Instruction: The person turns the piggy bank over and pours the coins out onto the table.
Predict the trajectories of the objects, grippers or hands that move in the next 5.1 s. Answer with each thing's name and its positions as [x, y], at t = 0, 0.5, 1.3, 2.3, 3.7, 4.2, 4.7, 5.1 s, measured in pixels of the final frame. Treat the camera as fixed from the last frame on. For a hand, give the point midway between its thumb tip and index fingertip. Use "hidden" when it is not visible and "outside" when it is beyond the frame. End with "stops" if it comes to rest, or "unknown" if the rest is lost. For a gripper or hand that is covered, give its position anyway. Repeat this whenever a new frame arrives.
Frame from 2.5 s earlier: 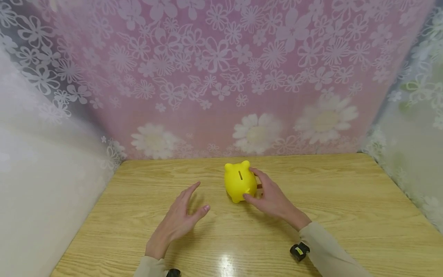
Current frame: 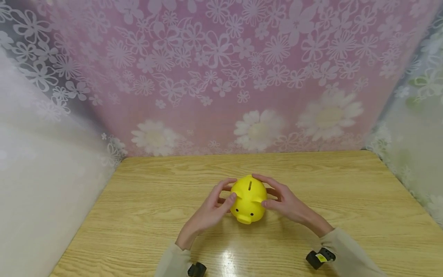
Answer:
black round plug: hidden hidden hidden [248, 213] [249, 202] stops
left hand: [241, 188] [243, 195] [245, 190] [241, 185] [247, 179] [247, 177] stops
right hand: [260, 187] [261, 191] [264, 183] [263, 191] [261, 192] [255, 202] stops

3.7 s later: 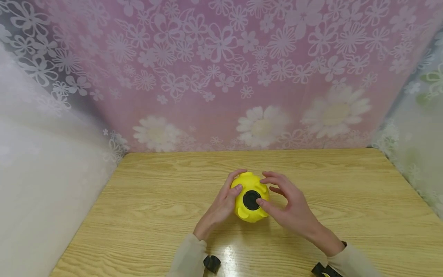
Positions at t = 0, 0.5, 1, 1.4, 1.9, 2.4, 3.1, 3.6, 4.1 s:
yellow piggy bank: [251, 197] [250, 195] [252, 196] [250, 197] [251, 200] [250, 199] [250, 189] stops
black round plug: [251, 200] [252, 198] [254, 199] [253, 201] [253, 203] [252, 202] [257, 195] stops
right hand: [264, 191] [257, 201] [258, 199] [257, 201] [257, 205] [258, 203] [262, 198] [270, 199] [263, 198]

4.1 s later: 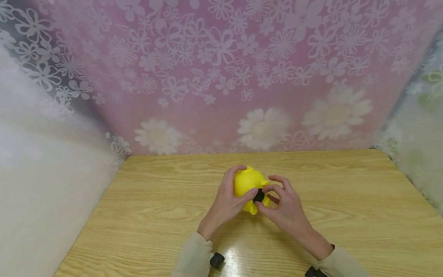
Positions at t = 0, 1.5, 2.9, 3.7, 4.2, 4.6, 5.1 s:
black round plug: [259, 195] [257, 197] [289, 191] [326, 193] [333, 194] stops
right hand: [265, 200] [263, 201] [291, 192] [326, 195] [333, 194] [333, 195] [322, 186]

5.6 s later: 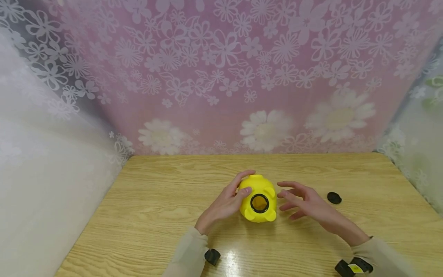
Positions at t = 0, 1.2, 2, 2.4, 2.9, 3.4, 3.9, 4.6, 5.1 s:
yellow piggy bank: [258, 199] [254, 190] [255, 190] [257, 195] [257, 184] [255, 187] [255, 197] [257, 187] [258, 189]
left hand: [259, 179] [249, 173] [252, 178] [256, 190] [252, 198] [254, 176] [253, 175] [255, 202] [257, 189]
right hand: [285, 188] [271, 189] [268, 180] [268, 190] [271, 199] [270, 177] [269, 179] [272, 203] [270, 187]

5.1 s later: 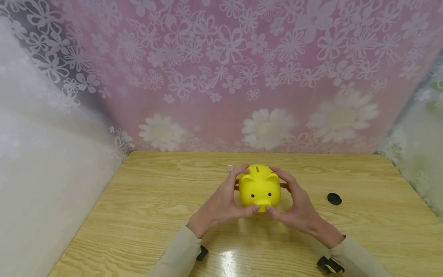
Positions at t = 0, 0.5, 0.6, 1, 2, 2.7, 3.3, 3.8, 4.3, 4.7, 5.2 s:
yellow piggy bank: [260, 188] [258, 199] [258, 200] [264, 184] [262, 188] [260, 201] [260, 200] [261, 179] [260, 180] [260, 185] [260, 203]
left hand: [259, 188] [257, 185] [258, 184] [263, 199] [262, 190] [259, 180] [260, 180] [261, 193] [260, 192] [259, 172] [257, 178]
right hand: [272, 186] [270, 184] [270, 184] [280, 200] [275, 190] [272, 181] [272, 181] [275, 195] [274, 194] [273, 175] [273, 180]

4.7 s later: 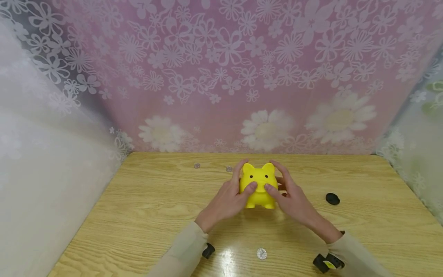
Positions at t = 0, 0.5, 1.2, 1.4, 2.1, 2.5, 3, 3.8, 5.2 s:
yellow piggy bank: [259, 185] [259, 203] [264, 176] [262, 177] [261, 178] [259, 187] [261, 205] [260, 210] [262, 170]
left hand: [258, 172] [256, 179] [264, 184] [262, 188] [260, 188] [259, 173] [260, 180] [262, 197] [259, 189]
right hand: [271, 175] [272, 180] [274, 182] [276, 190] [274, 189] [270, 174] [270, 181] [269, 190] [274, 193]

